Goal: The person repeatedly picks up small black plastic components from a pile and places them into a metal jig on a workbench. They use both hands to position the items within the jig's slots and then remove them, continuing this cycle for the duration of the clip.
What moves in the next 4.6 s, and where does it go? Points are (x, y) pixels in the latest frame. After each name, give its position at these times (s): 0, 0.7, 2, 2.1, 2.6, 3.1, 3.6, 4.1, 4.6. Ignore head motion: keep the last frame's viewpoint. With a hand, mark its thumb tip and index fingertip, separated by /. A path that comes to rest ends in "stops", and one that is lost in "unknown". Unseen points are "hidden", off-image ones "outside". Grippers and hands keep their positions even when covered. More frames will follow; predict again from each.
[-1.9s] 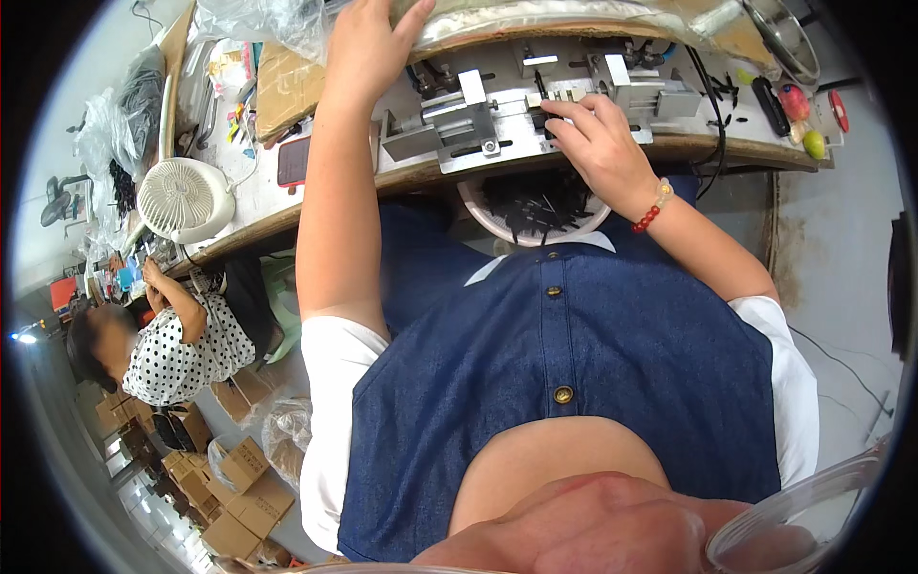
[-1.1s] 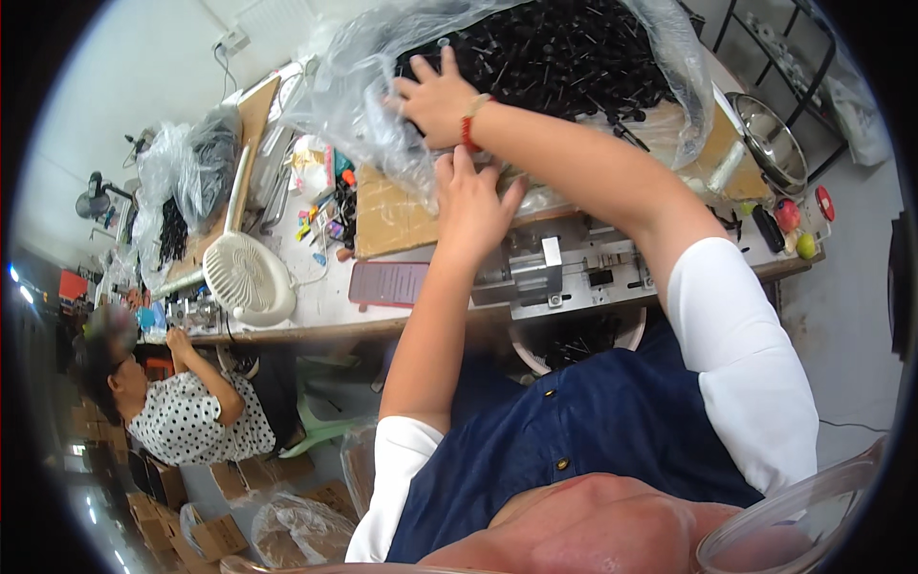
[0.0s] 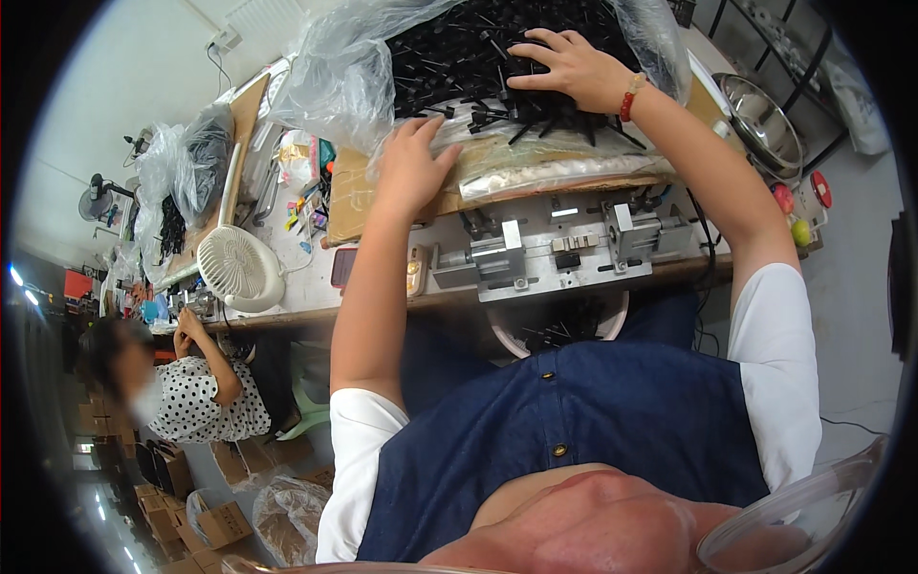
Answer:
black plastic wand: hidden hidden hidden hidden hidden (566, 243) (581, 277) hidden hidden
left hand: (457, 149)/(440, 115) (518, 140)/(512, 125) (570, 283)/(574, 266) (574, 279)/(576, 264) (575, 281)/(579, 252) (513, 151)/(511, 148) (512, 146)/(507, 133) (567, 275)/(568, 259) (574, 278)/(577, 258)
right hand: (567, 77)/(513, 80) (564, 114)/(559, 99) (630, 65)/(629, 59) (632, 61)/(630, 50) (640, 156)/(632, 140) (582, 280)/(573, 268) (584, 190)/(580, 173) (597, 76)/(582, 68) (647, 151)/(631, 152)

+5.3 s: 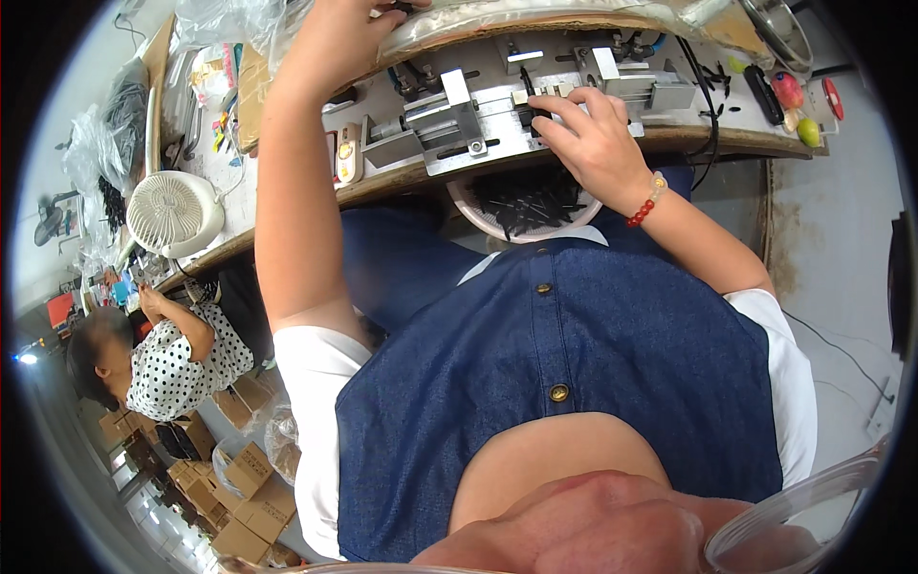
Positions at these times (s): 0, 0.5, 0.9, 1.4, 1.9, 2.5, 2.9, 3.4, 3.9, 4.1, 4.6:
black plastic wand: (531, 92) (545, 148) hidden hidden hidden hidden hidden hidden hidden hidden hidden
black plastic wand: (397, 7) (518, 91) (536, 96) (547, 124) hidden hidden hidden hidden hidden hidden hidden
black plastic wand: hidden hidden hidden hidden hidden hidden hidden (535, 100) (532, 92) (541, 133) hidden
left hand: (404, 14)/(418, 3) (522, 105)/(518, 81) (549, 141)/(551, 121) (534, 112)/(536, 85) outside (538, 142)/(545, 120) (546, 139)/(550, 114) outside outside outside outside
right hand: (555, 139)/(544, 126) outside outside outside (554, 137)/(545, 123) outside outside (558, 134)/(551, 118) (549, 138)/(546, 123) (599, 17)/(599, 2) outside

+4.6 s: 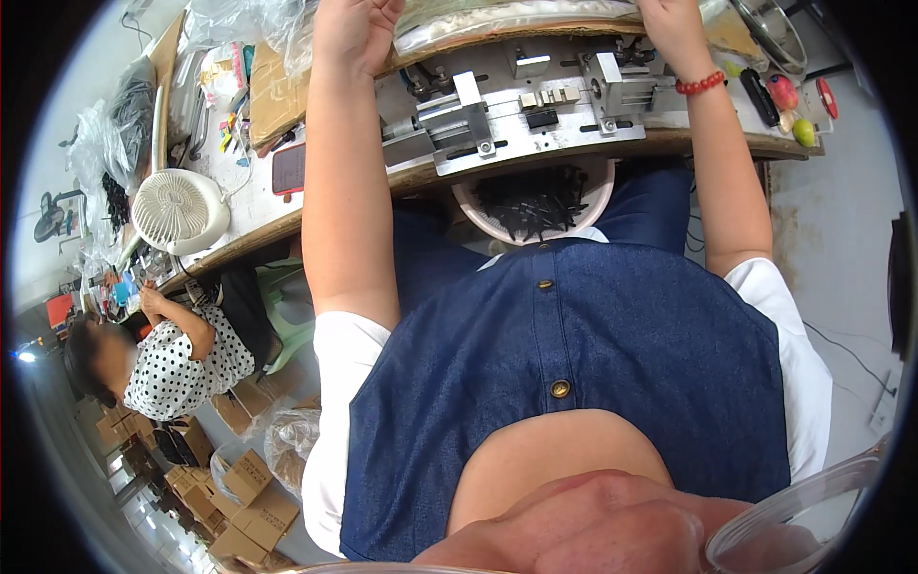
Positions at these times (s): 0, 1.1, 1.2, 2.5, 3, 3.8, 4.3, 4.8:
black plastic wand: hidden hidden hidden hidden hidden (577, 44) (533, 92) (539, 135)
left hand: outside outside outside (423, 7)/outside (529, 134)/(535, 104) (550, 142)/(548, 108) outside outside
right hand: outside (549, 69)/(549, 46) (547, 36)/(543, 15) outside outside (594, 89)/(586, 56) (556, 140)/(547, 126) outside

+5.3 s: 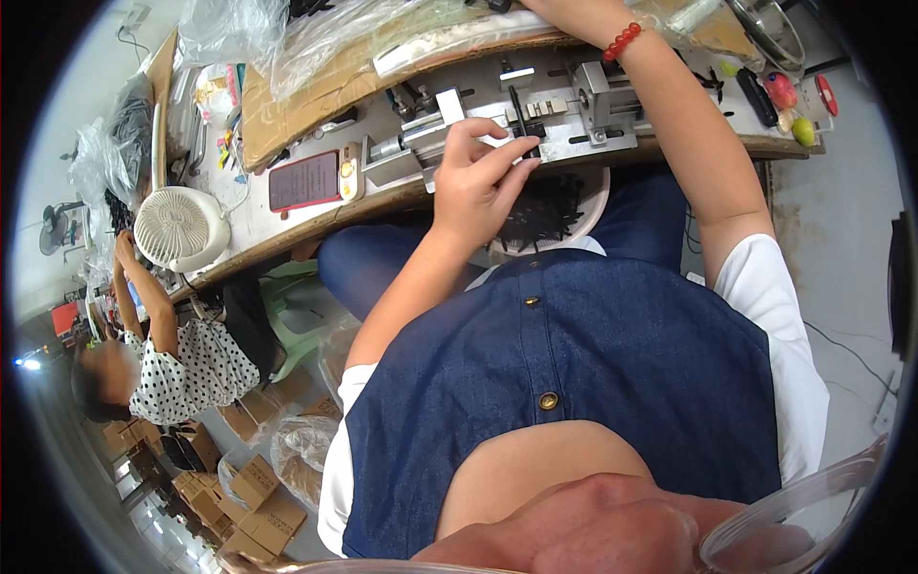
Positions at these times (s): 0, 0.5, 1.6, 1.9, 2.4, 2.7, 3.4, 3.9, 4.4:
black plastic wand: hidden hidden (470, 30) (524, 117) (517, 99) hidden hidden hidden hidden
black plastic wand: hidden hidden hidden hidden hidden (533, 120) (518, 144) hidden hidden
black plastic wand: hidden hidden hidden hidden hidden hidden (403, 18) (523, 109) (530, 141)
left hand: (527, 157)/(529, 137) (540, 152)/(542, 128) (486, 54)/(478, 34) (536, 155)/(540, 135) (535, 134)/(534, 104) outside (439, 13)/outside (536, 154)/(540, 134) (514, 113)/(520, 86)
right hand: outside outside (537, 122)/(535, 100) outside (581, 12)/outside (551, 153)/(537, 133) (575, 43)/(579, 26) outside (582, 109)/(574, 83)

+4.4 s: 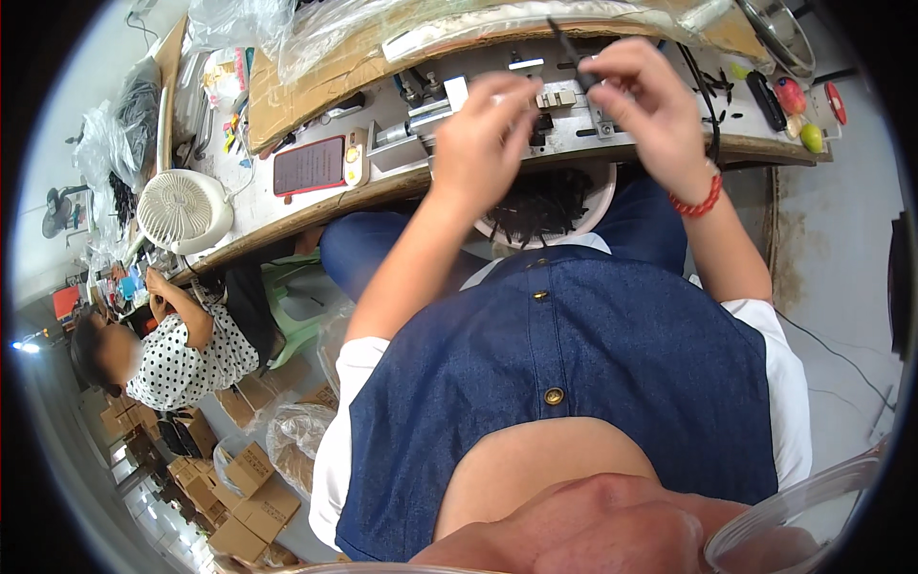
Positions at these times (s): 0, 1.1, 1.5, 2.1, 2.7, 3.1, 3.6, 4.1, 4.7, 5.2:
black plastic wand: hidden hidden hidden (556, 110) (537, 128) hidden hidden hidden hidden hidden
black plastic wand: hidden hidden hidden hidden hidden hidden hidden (530, 109) (541, 133) hidden
left hand: (523, 103)/(530, 77) (536, 148)/(547, 129) (543, 146)/(547, 122) (455, 3)/outside (428, 18)/outside (545, 150)/(543, 132) (548, 144)/(544, 114) (428, 23)/outside (449, 22)/outside (423, 4)/outside
right hand: (591, 101)/(583, 75) outside outside (571, 142)/(568, 124) (557, 79)/(553, 57) outside outside (552, 145)/(547, 130) (567, 74)/(566, 49) outside

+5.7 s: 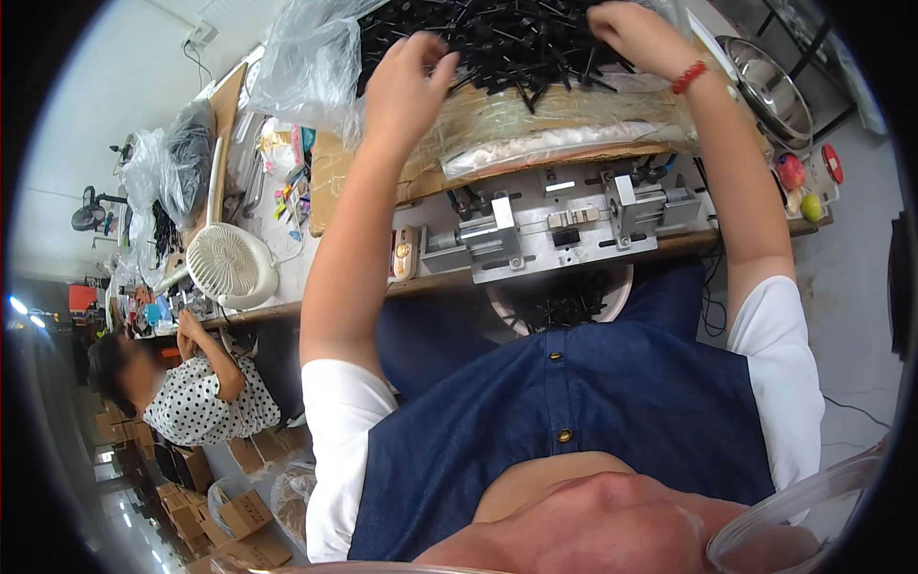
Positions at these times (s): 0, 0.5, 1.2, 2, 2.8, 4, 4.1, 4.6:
black plastic wand: hidden hidden hidden (617, 195) (566, 210) hidden hidden hidden
black plastic wand: hidden hidden hidden hidden hidden (570, 216) (565, 253) hidden
black plastic wand: hidden hidden hidden hidden hidden (614, 187) (587, 220) (565, 212)
left hand: (458, 61)/(444, 46) (508, 83)/(498, 62) (457, 105)/(457, 92) (579, 253)/(575, 234) (525, 107)/(528, 95) (570, 234)/(571, 210) (551, 180)/(554, 155) (530, 100)/(506, 93)
right hand: (599, 42)/(593, 31) (535, 62)/(539, 46) (616, 31)/(611, 43) (620, 225)/(612, 198) (581, 255)/(577, 241) (619, 224)/(618, 201) (599, 254)/(595, 237) (580, 255)/(573, 242)

